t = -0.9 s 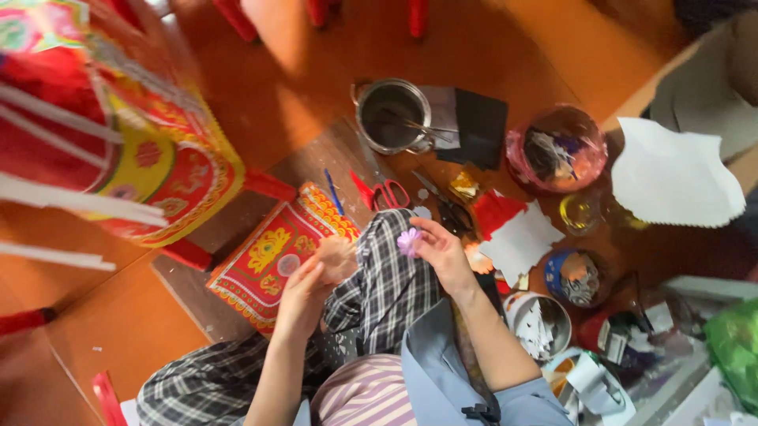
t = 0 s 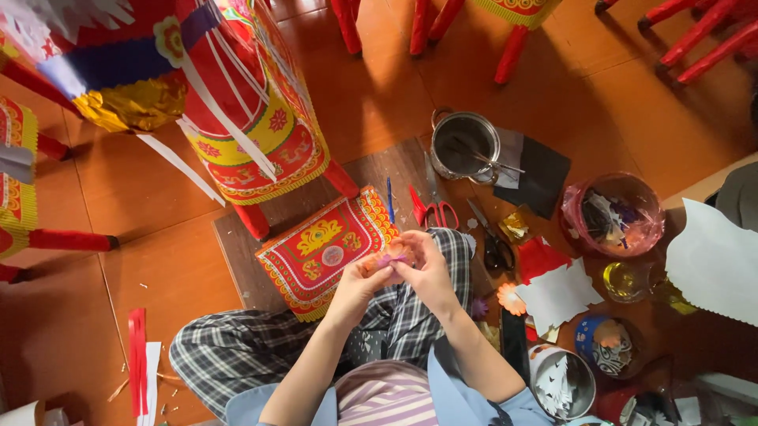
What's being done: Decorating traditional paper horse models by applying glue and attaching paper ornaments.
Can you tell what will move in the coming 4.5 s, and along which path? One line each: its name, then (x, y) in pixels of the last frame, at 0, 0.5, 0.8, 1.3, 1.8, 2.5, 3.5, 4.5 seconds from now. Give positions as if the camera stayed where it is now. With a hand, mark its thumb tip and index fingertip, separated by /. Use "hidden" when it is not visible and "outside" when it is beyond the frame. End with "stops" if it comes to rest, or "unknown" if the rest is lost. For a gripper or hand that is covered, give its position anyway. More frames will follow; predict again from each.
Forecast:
peach paper flower: (396, 252) (380, 257) (371, 264) (383, 264) (363, 246) (343, 243) (345, 217) (348, 187)
left hand: (400, 267)/(400, 253) (395, 268)/(391, 252) (394, 269)/(390, 252) (384, 272)/(378, 252) (369, 236)/(362, 227) (337, 238)/(333, 243) (318, 225)/(320, 233) (296, 213)/(309, 224)
right hand: (390, 264)/(401, 235) (391, 268)/(390, 259) (393, 266)/(392, 238) (383, 266)/(390, 236) (390, 243)/(381, 226) (464, 200)/(465, 184) (409, 257)/(398, 251) (350, 223)/(331, 214)

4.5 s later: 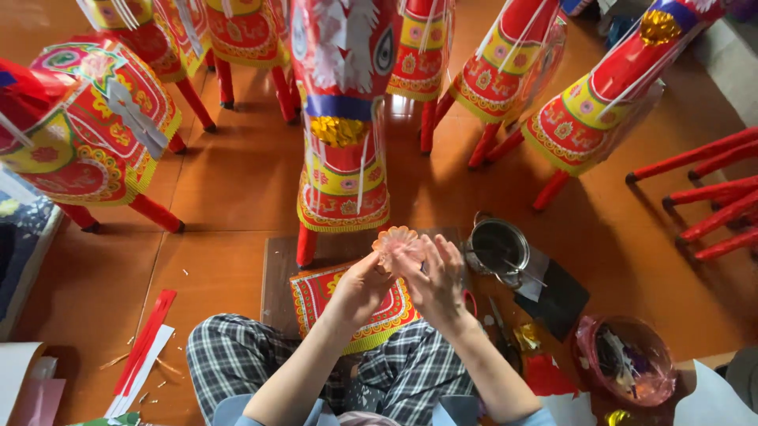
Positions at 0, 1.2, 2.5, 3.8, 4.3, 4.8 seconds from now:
peach paper flower: (398, 247) (358, 21) outside (367, 13) (394, 10) outside
small purple paper flower: hidden (360, 20) (367, 2) (365, 21) (389, 15) outside
red paper horse: (343, 154) (343, 154) (343, 154) (343, 154) (321, 126) (174, 92)
left hand: (381, 240)/(389, 251) (316, 37)/(294, 24) outside (304, 240)/(297, 221) (297, 226)/(288, 219) (219, 298)/(216, 292)
right hand: (408, 268)/(401, 253) (360, 2)/(371, 10) outside (380, 238)/(388, 213) (359, 227)/(358, 221) (253, 191)/(253, 180)

